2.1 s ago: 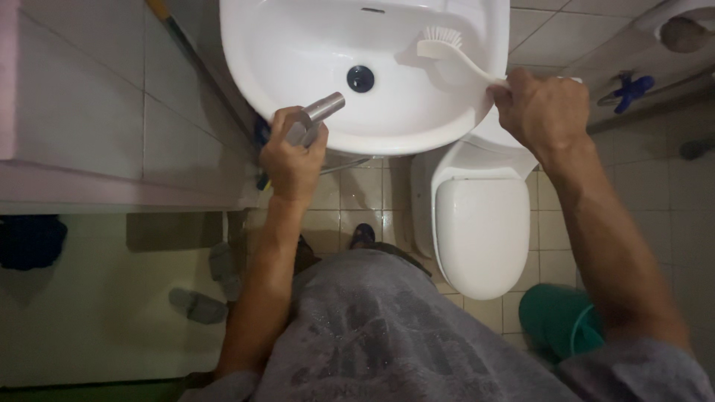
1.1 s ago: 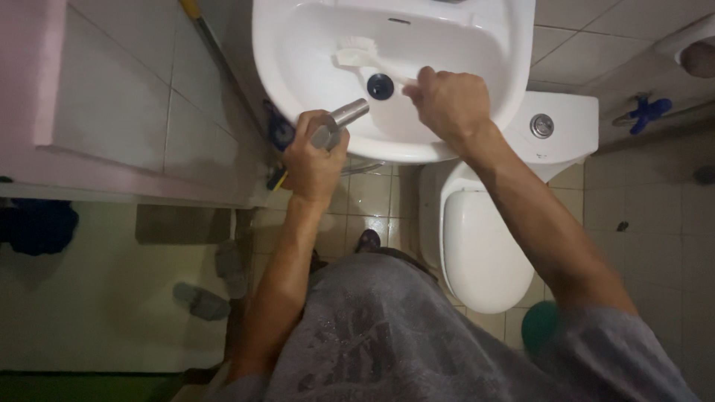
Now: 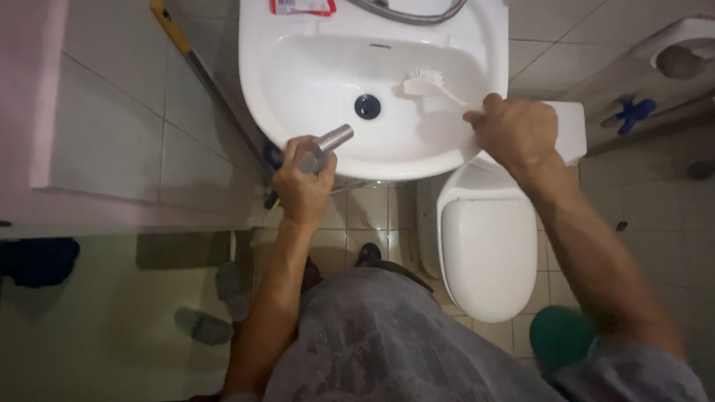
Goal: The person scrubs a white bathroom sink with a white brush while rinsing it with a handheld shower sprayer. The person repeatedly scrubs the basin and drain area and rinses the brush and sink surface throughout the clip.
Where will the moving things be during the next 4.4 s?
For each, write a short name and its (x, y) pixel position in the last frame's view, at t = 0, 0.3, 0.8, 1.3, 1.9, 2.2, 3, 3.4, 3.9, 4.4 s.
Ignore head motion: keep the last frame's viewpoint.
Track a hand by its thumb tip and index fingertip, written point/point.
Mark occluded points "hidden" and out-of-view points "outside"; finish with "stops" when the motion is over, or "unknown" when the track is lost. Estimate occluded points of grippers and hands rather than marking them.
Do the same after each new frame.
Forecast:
white scrub brush: (456, 99) (421, 97) (366, 90) (424, 95) (478, 100) (456, 99) (363, 93) (408, 93) (456, 97) (425, 98)
right hand: (466, 115)/(494, 118) (429, 108)/(456, 110) (380, 105)/(404, 104) (432, 107)/(457, 108) (489, 116)/(510, 118) (463, 114)/(488, 121) (377, 106)/(401, 106) (418, 106)/(445, 108) (463, 114)/(493, 116) (432, 110)/(459, 114)

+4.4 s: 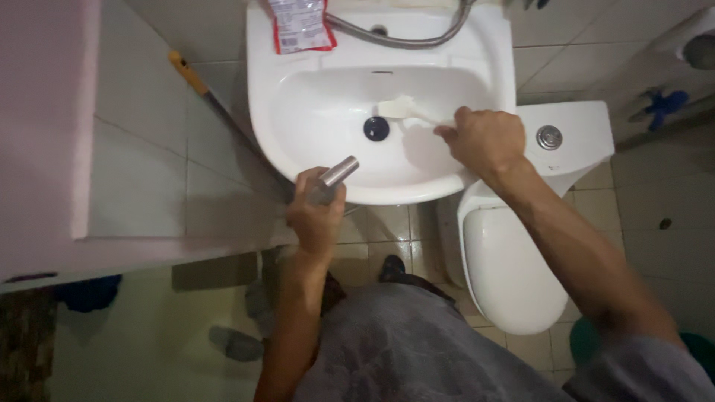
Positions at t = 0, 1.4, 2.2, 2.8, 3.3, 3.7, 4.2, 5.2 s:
white scrub brush: (429, 119) (443, 124) (386, 164) (374, 148) (416, 164) (431, 150) (441, 124) (359, 138)
metal handheld sprayer: (331, 179) (329, 176) (331, 157) (326, 152) (320, 149) (321, 148) (332, 153) (328, 158)
left hand: (339, 181)/(325, 170) (339, 181)/(325, 172) (342, 175)/(331, 171) (333, 174)/(320, 164) (328, 171)/(308, 159) (328, 168)/(316, 166) (333, 170)/(320, 162) (331, 174)/(318, 165)
right hand: (437, 132)/(466, 132) (455, 134)/(481, 126) (401, 166)/(396, 148) (393, 153)/(387, 142) (437, 172)/(425, 160) (453, 157)/(445, 148) (456, 140)/(454, 123) (381, 150)/(372, 133)

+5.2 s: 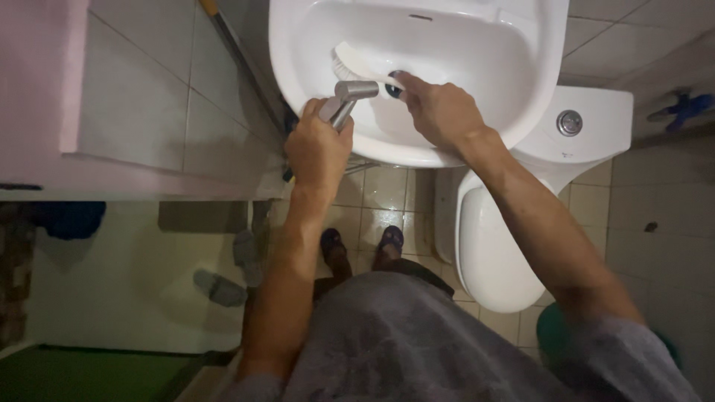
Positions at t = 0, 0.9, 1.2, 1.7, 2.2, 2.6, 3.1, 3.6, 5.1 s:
white scrub brush: (384, 79) (396, 116) (419, 117) (456, 113) (473, 91) (453, 76) (382, 76) (386, 116) (415, 58)
metal handheld sprayer: (347, 97) (334, 94) (334, 93) (332, 94) (332, 95) (335, 96) (337, 95) (334, 93) (333, 85)
left hand: (349, 116)/(335, 104) (339, 114)/(325, 103) (338, 112)/(322, 105) (334, 112)/(316, 102) (336, 114)/(320, 107) (337, 114)/(321, 105) (339, 111)/(321, 99) (338, 113)/(323, 97) (340, 103)/(320, 101)
right hand: (408, 97)/(399, 76) (420, 124)/(408, 110) (447, 125)/(433, 112) (486, 119)/(475, 106) (491, 105)/(495, 95) (470, 94)/(465, 73) (400, 93)/(391, 71) (414, 134)/(397, 111) (427, 80)/(422, 60)

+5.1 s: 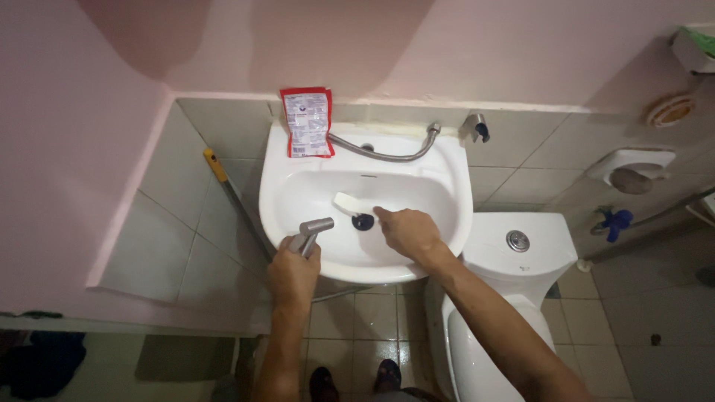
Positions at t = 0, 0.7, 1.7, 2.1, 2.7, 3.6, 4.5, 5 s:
white scrub brush: (371, 209) (350, 230) (408, 245) (421, 234) (407, 213) (353, 247) (407, 248) (375, 241)
right hand: (381, 223)/(376, 209) (363, 239)/(357, 230) (423, 253)/(419, 245) (438, 239)/(433, 233) (422, 225)/(417, 211) (365, 253)/(358, 243) (421, 254)/(418, 247) (390, 250)/(385, 241)

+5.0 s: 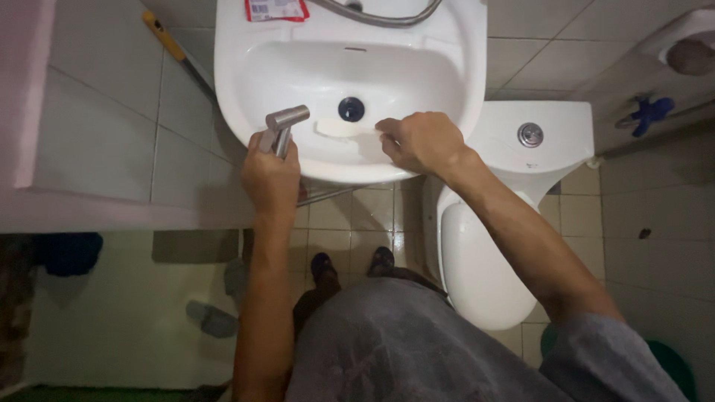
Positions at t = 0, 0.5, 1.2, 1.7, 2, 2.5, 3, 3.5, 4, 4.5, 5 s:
white scrub brush: (369, 128) (421, 78) (437, 60) (429, 53) (402, 54) (388, 64) (388, 112) (383, 104) (382, 106) (384, 118) (384, 118)
metal handheld sprayer: (280, 125) (278, 124) (278, 132) (278, 132) (278, 132) (283, 131) (292, 128) (301, 139) (299, 138) (286, 135) (278, 145)
left hand: (289, 140)/(278, 136) (287, 139)/(276, 139) (288, 144)/(276, 142) (287, 144)/(276, 143) (290, 143)/(280, 142) (293, 142)/(282, 139) (302, 144)/(285, 135) (305, 153)/(287, 137) (300, 151)/(288, 139) (291, 145)/(278, 136) (287, 152)/(269, 143)
right hand: (386, 139)/(381, 129) (444, 107)/(439, 90) (460, 87)/(459, 75) (451, 85)/(447, 66) (428, 86)/(418, 64) (413, 92)/(405, 71) (399, 124)/(407, 119) (399, 121)/(407, 111) (400, 123)/(409, 110) (402, 73)/(405, 52) (403, 21)/(399, 8)

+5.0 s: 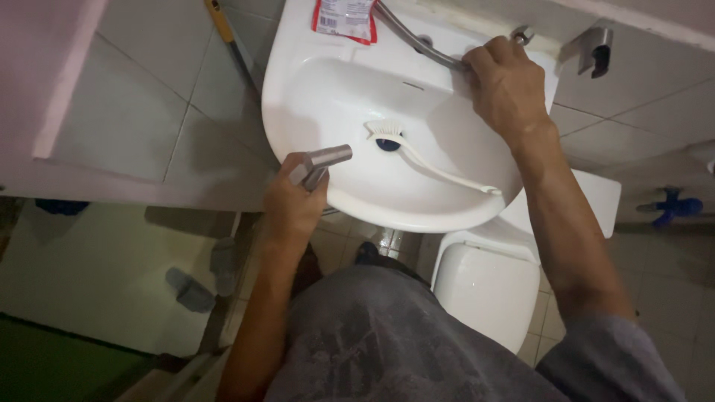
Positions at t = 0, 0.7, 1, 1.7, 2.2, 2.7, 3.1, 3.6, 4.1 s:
white scrub brush: (427, 168) (427, 168) (427, 168) (427, 168) (427, 168) (427, 168) (427, 168) (427, 168) (450, 143)
metal handheld sprayer: (318, 162) (318, 164) (320, 165) (322, 168) (322, 166) (323, 167) (326, 165) (324, 156) (331, 151)
flexible metal faucet hose: (445, 59) (469, 8) hidden hidden hidden hidden hidden (504, 29) (504, 29)
left hand: (325, 172)/(310, 158) (325, 175)/(312, 158) (328, 174)/(316, 156) (330, 173)/(318, 156) (330, 174)/(321, 158) (331, 174)/(321, 157) (334, 175)/(323, 157) (334, 167)/(324, 153) (351, 168)/(339, 167)
right hand: (471, 72)/(470, 60) (501, 28)/(495, 6) (504, 13)/outside (513, 20)/outside (506, 16)/(503, 4) (505, 14)/(503, 6) (505, 15)/(505, 9) (437, 177)/(444, 157) (471, 172)/(464, 147)

